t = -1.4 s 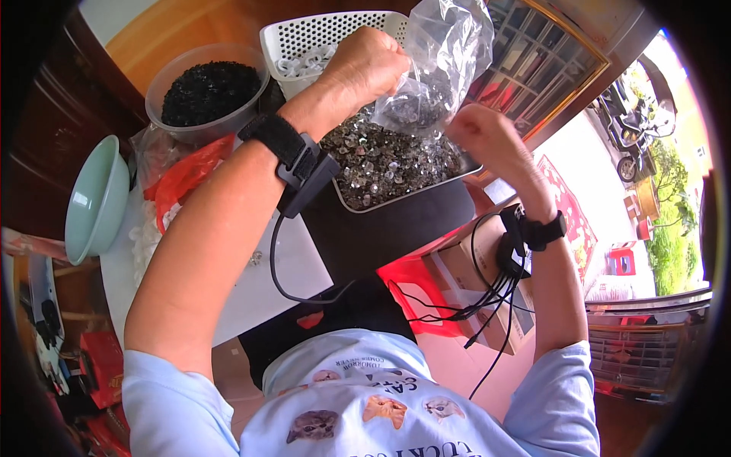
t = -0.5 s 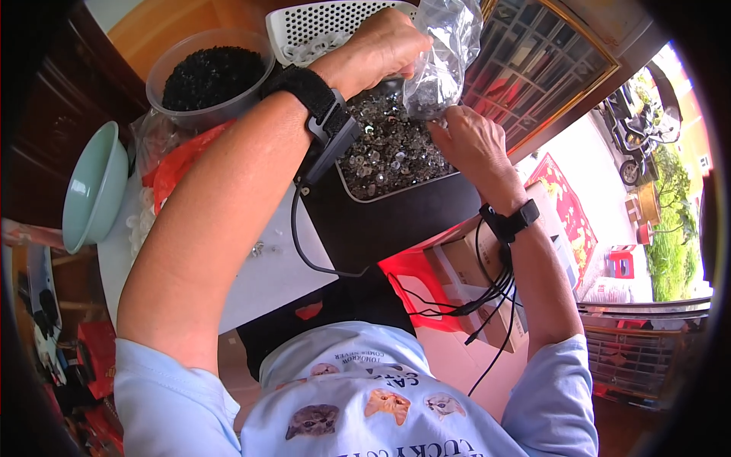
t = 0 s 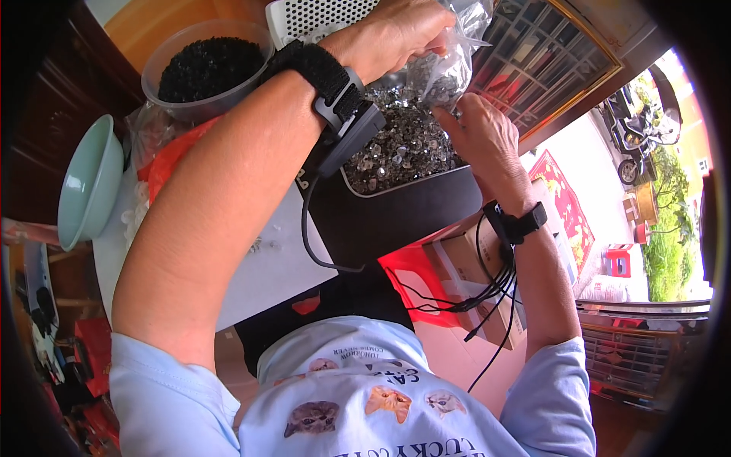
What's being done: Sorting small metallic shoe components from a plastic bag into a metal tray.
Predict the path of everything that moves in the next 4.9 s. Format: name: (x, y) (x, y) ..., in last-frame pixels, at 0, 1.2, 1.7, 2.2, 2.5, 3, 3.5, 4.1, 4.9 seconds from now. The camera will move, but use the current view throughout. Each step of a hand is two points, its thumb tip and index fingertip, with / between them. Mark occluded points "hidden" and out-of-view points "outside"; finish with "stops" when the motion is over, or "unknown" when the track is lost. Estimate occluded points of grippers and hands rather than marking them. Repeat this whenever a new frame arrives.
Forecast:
clear plastic bag: (448, 59) (427, 53) (431, 52) (429, 54) (427, 54) (427, 57) (422, 60) stops
left hand: (452, 21)/(442, 36) (398, 26)/(390, 45) (407, 124)/(390, 116) (410, 112)/(407, 115) (404, 113)/(399, 113) (395, 107)/(393, 106) (375, 106)/(373, 104) (359, 105)/(345, 109) (398, 36)/(377, 35)
right hand: (441, 115)/(466, 116) (455, 111)/(460, 111) (455, 100)/(457, 114) (451, 98)/(455, 114) (449, 98)/(453, 115) (454, 111)/(461, 113) (454, 118)/(461, 119) (464, 116)/(469, 120) (459, 122)/(464, 127)

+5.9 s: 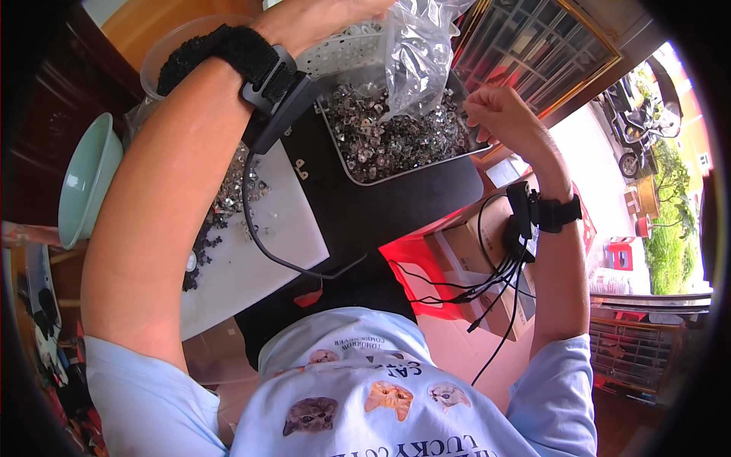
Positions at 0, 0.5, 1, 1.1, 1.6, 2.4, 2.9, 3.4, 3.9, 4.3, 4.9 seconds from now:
clear plastic bag: (419, 51) (399, 52) (387, 66) (385, 65) (425, 80) (383, 75) (387, 80) (391, 77) (389, 55) (388, 37) (347, 13)
left hand: outside (390, 6)/(383, 30) (351, 37)/(344, 67) (349, 42)/(342, 73) (383, 65)/(370, 90) (327, 58)/(327, 79) (332, 60)/(326, 85) (331, 58)/(331, 83) (328, 41)/(334, 59) (313, 15)/(325, 33) (267, 11)/(285, 27)
right hand: (466, 108)/(469, 115) (457, 81)/(458, 87) (418, 43)/(412, 51) (422, 46)/(417, 58) (470, 61)/(463, 68) (421, 57)/(420, 66) (438, 51)/(434, 56) (445, 46)/(440, 54) (454, 31)/(445, 37) (473, 11)/(454, 21) (482, 44)/(464, 50)

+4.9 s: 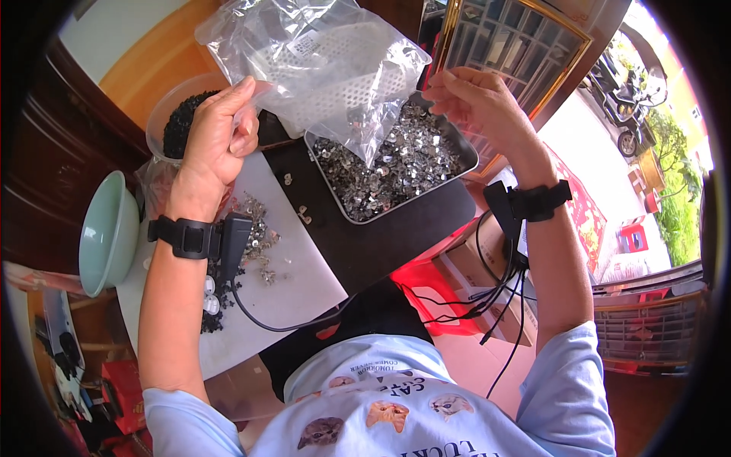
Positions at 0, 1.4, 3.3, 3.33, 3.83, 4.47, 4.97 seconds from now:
clear plastic bag: (320, 69) (384, 66) (429, 46) (429, 45) (385, 84) (328, 102) (291, 136)
left hand: (250, 78)/(269, 90) (300, 27)/(293, 52) (296, 89)/(316, 103) (300, 90)/(319, 104) (308, 88)/(329, 105) (325, 124)/(345, 101) (320, 184)/(321, 156)
right hand: (447, 73)/(433, 80) (451, 115)/(456, 98) (466, 69)/(454, 68) (467, 68)/(454, 69) (443, 75)/(436, 73) (381, 121)/(389, 121) (342, 198)/(358, 173)

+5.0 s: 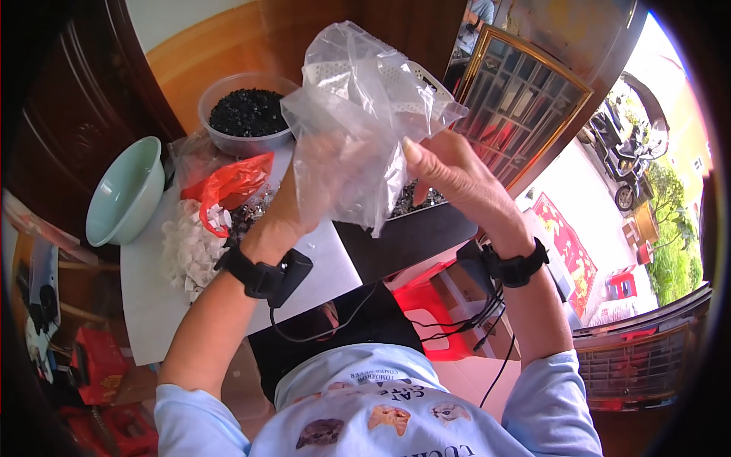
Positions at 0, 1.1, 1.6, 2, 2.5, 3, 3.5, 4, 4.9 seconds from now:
clear plastic bag: (363, 120) (322, 192) (287, 185) (299, 196) (240, 190) (242, 183) (235, 172) (227, 165) (241, 189)
left hand: (377, 159)/(376, 143) (329, 218)/(330, 203) (254, 198)/(258, 197) (235, 221)/(246, 234) (257, 223)/(266, 221) (217, 193)/(229, 194) (264, 198)/(267, 163) (234, 204)/(234, 220) (231, 213)/(231, 208)
right hand: (411, 152)/(398, 163) (352, 199)/(332, 212) (334, 227)/(357, 168) (358, 146)/(367, 150) (285, 196)/(287, 189) (277, 246)/(270, 237) (300, 184)/(306, 179) (260, 241)/(252, 235) (286, 183)/(291, 182)

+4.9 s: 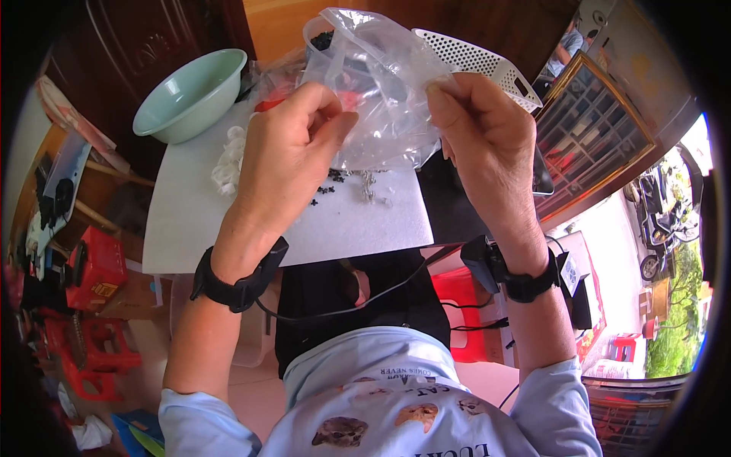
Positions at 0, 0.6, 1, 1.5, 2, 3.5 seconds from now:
clear plastic bag: (377, 91) (411, 96) (425, 127) (376, 130) (514, 127) hidden
left hand: (352, 114)/(346, 113) (230, 53)/(252, 32) (334, 115)/(358, 106) (298, 113)/(305, 112) (350, 98)/(367, 96) (383, 103)/(386, 120)
right hand: (437, 98)/(436, 102) (508, 69)/(491, 71) (497, 86)/(479, 81) (451, 130)/(460, 142) (602, 82)/(594, 98) (629, 227)/(631, 233)

